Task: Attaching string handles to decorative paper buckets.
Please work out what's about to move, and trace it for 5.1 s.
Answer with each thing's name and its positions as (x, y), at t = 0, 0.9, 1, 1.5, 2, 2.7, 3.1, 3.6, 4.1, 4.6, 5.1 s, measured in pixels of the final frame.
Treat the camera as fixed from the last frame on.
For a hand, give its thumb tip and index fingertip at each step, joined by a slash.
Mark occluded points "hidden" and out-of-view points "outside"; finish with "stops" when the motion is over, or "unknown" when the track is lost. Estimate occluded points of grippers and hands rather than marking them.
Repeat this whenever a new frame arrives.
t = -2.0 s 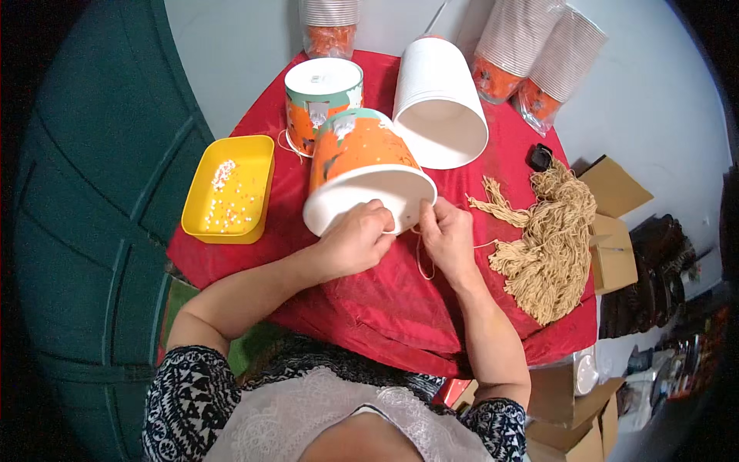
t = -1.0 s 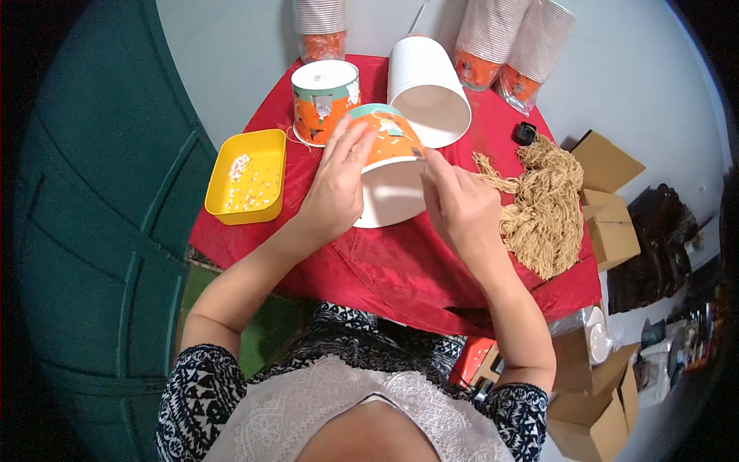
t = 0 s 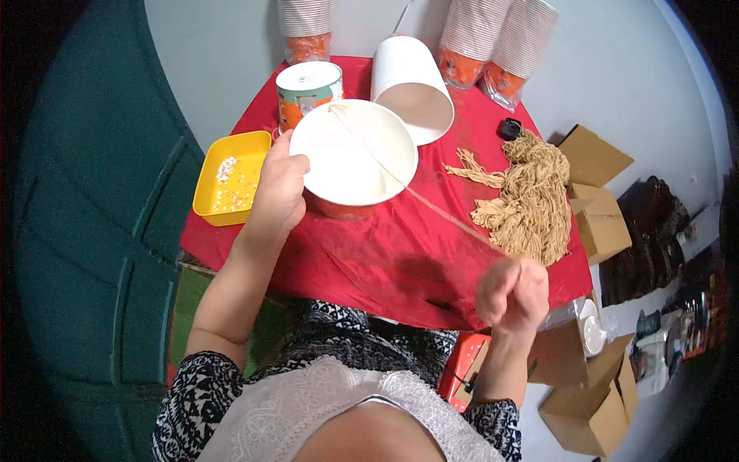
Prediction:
tan string handle: (418, 196) (407, 186) (407, 186) (397, 177) (394, 181) (408, 154) (406, 152) (406, 151) (405, 148) (404, 148) (400, 144)
left hand: (305, 162)/(304, 130) (414, 256)/(419, 238) (414, 254)/(418, 240) (398, 242)/(403, 238) (380, 228)/(381, 227) (350, 161)/(344, 168) (370, 172)/(371, 174) (366, 178)/(376, 179) (373, 187)/(376, 191) (376, 188)/(371, 195) (376, 171)/(377, 182)
right hand: (530, 276)/(501, 296) (466, 227)/(447, 245) (463, 227)/(443, 245) (438, 242)/(440, 218) (395, 240)/(396, 242) (415, 196)/(419, 192) (397, 201)/(405, 203) (390, 198)/(400, 202) (388, 194)/(396, 197) (399, 195)/(397, 201) (391, 172)/(385, 200)

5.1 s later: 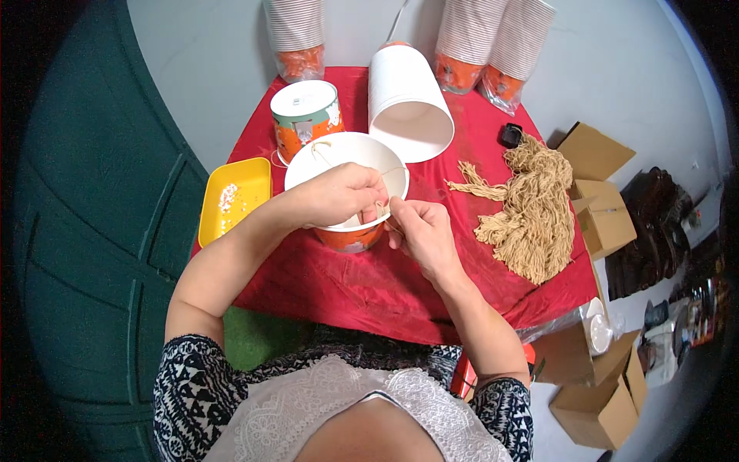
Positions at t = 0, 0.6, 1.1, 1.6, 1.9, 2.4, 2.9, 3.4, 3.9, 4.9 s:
orange patterned paper bucket: (348, 189) (346, 190) (352, 170) (344, 182) stops
tan string handle: (401, 169) (401, 172) (332, 149) (329, 175) (340, 197) (356, 206) (355, 241) (351, 248) (344, 253) (343, 255)
left hand: (378, 199)/(379, 208) (375, 216)/(372, 223) (370, 196)/(365, 204) (375, 208)/(374, 215) (375, 223)/(377, 223) (382, 234)/(382, 229) (390, 225)/(383, 224) (389, 224)/(384, 226) (383, 224)/(379, 226) (383, 230)/(376, 230)
right hand: (393, 199)/(388, 227) (397, 200)/(394, 232) (399, 204)/(391, 222) (384, 208)/(380, 221) (392, 219)/(392, 234) (419, 228)/(418, 210) (347, 309)/(332, 297) outside (402, 428)/(409, 461) (402, 218)/(400, 205)

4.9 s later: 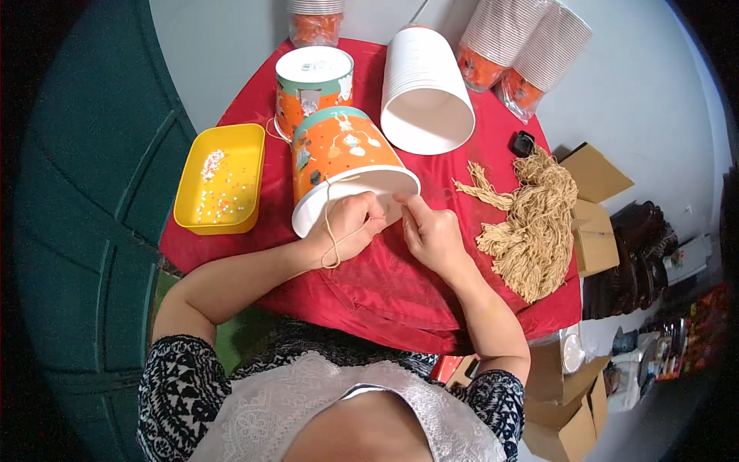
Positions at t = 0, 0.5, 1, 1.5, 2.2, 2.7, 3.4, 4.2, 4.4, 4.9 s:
left hand: (380, 224)/(373, 223) (378, 221)/(370, 219) (373, 213)/(369, 216) (375, 206)/(377, 207) (374, 199)/(376, 188) (378, 196)/(376, 186) (373, 196)/(376, 193) (364, 201)/(376, 197) (365, 204)/(375, 197) (373, 213)/(376, 202)
right hand: (403, 215)/(404, 200) (400, 214)/(393, 199) (400, 215)/(393, 202) (385, 224)/(387, 209) (389, 219)/(394, 202) (378, 221)/(381, 208) (387, 209)/(388, 213) (382, 217)/(384, 220) (382, 218)/(385, 221) (383, 217)/(381, 215)

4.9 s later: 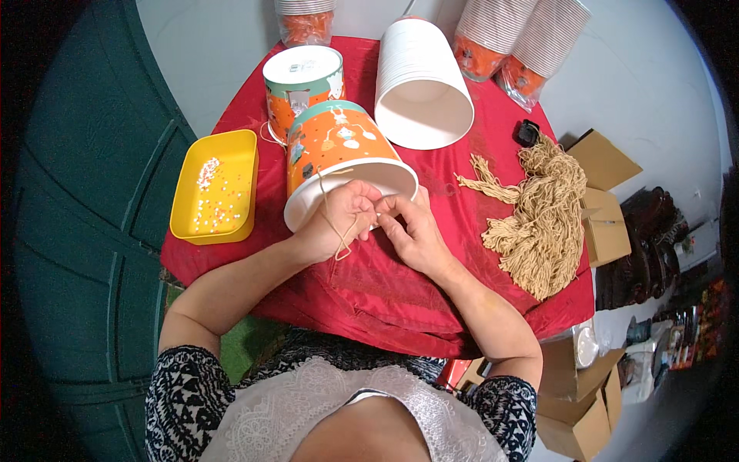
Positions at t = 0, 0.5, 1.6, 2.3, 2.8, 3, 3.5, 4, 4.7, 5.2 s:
left hand: (374, 214)/(377, 202) (367, 212)/(380, 195) (371, 215)/(364, 208) (367, 207)/(360, 211) (362, 204)/(355, 204) (361, 209)/(353, 213) (375, 211)/(370, 222) (369, 221)/(368, 221) (371, 225)/(366, 221) (366, 215)/(360, 216)
right hand: (384, 218)/(382, 215) (385, 210)/(387, 207) (388, 213)/(381, 198) (387, 220)/(386, 217) (392, 238)/(393, 232) (392, 239)/(393, 232) (391, 239)/(389, 232) (392, 231)/(391, 227) (382, 235)/(381, 220) (383, 231)/(386, 228)

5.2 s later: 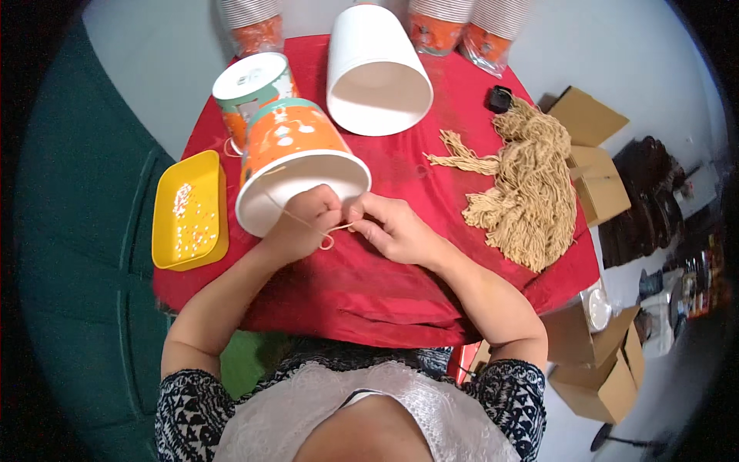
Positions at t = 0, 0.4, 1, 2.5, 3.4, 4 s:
tan string handle: (323, 234) (310, 238) (331, 244) stops
right hand: (357, 225)/(359, 222) (354, 234)/(359, 237) (361, 213)/(364, 212) (358, 211)/(361, 209) (357, 213)/(362, 210) (357, 219)/(358, 221)

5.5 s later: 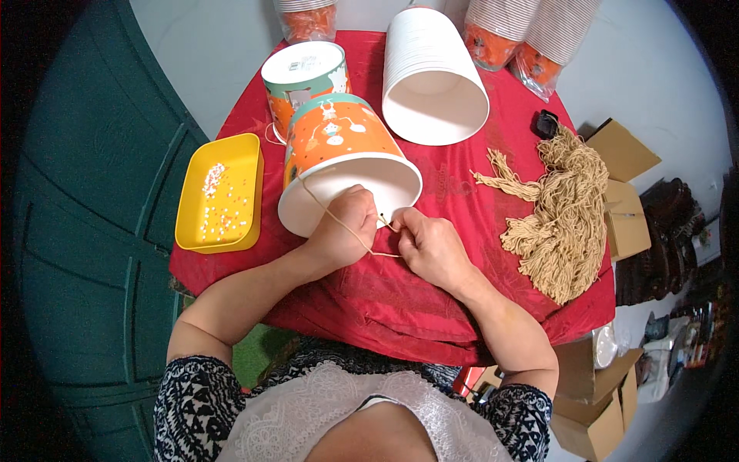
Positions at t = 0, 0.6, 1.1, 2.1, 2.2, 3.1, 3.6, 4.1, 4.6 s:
orange patterned paper bucket: (346, 163) (353, 161) (362, 157) (372, 183) (362, 179) (236, 34) (263, 42) (274, 42) (258, 22)
tan string handle: (365, 246) (366, 245) (372, 254) (377, 300) (384, 302) (257, 97) hidden hidden hidden
left hand: (369, 212)/(365, 215) (369, 215)/(366, 216) (380, 220)/(377, 218) (301, 137)/(298, 134) (283, 141)/(279, 135) (203, 16)/(195, 20) (227, 26)/(221, 27) (234, 21)/(229, 27) (197, 1)/(194, 10)
right hand: (404, 237)/(399, 226) (401, 240)/(399, 232) (414, 189)/(419, 199) (434, 191)/(432, 163) (431, 188)/(434, 157) (440, 182)/(429, 171) (439, 183)/(427, 177) (438, 185)/(427, 182) (395, 172)/(381, 158)

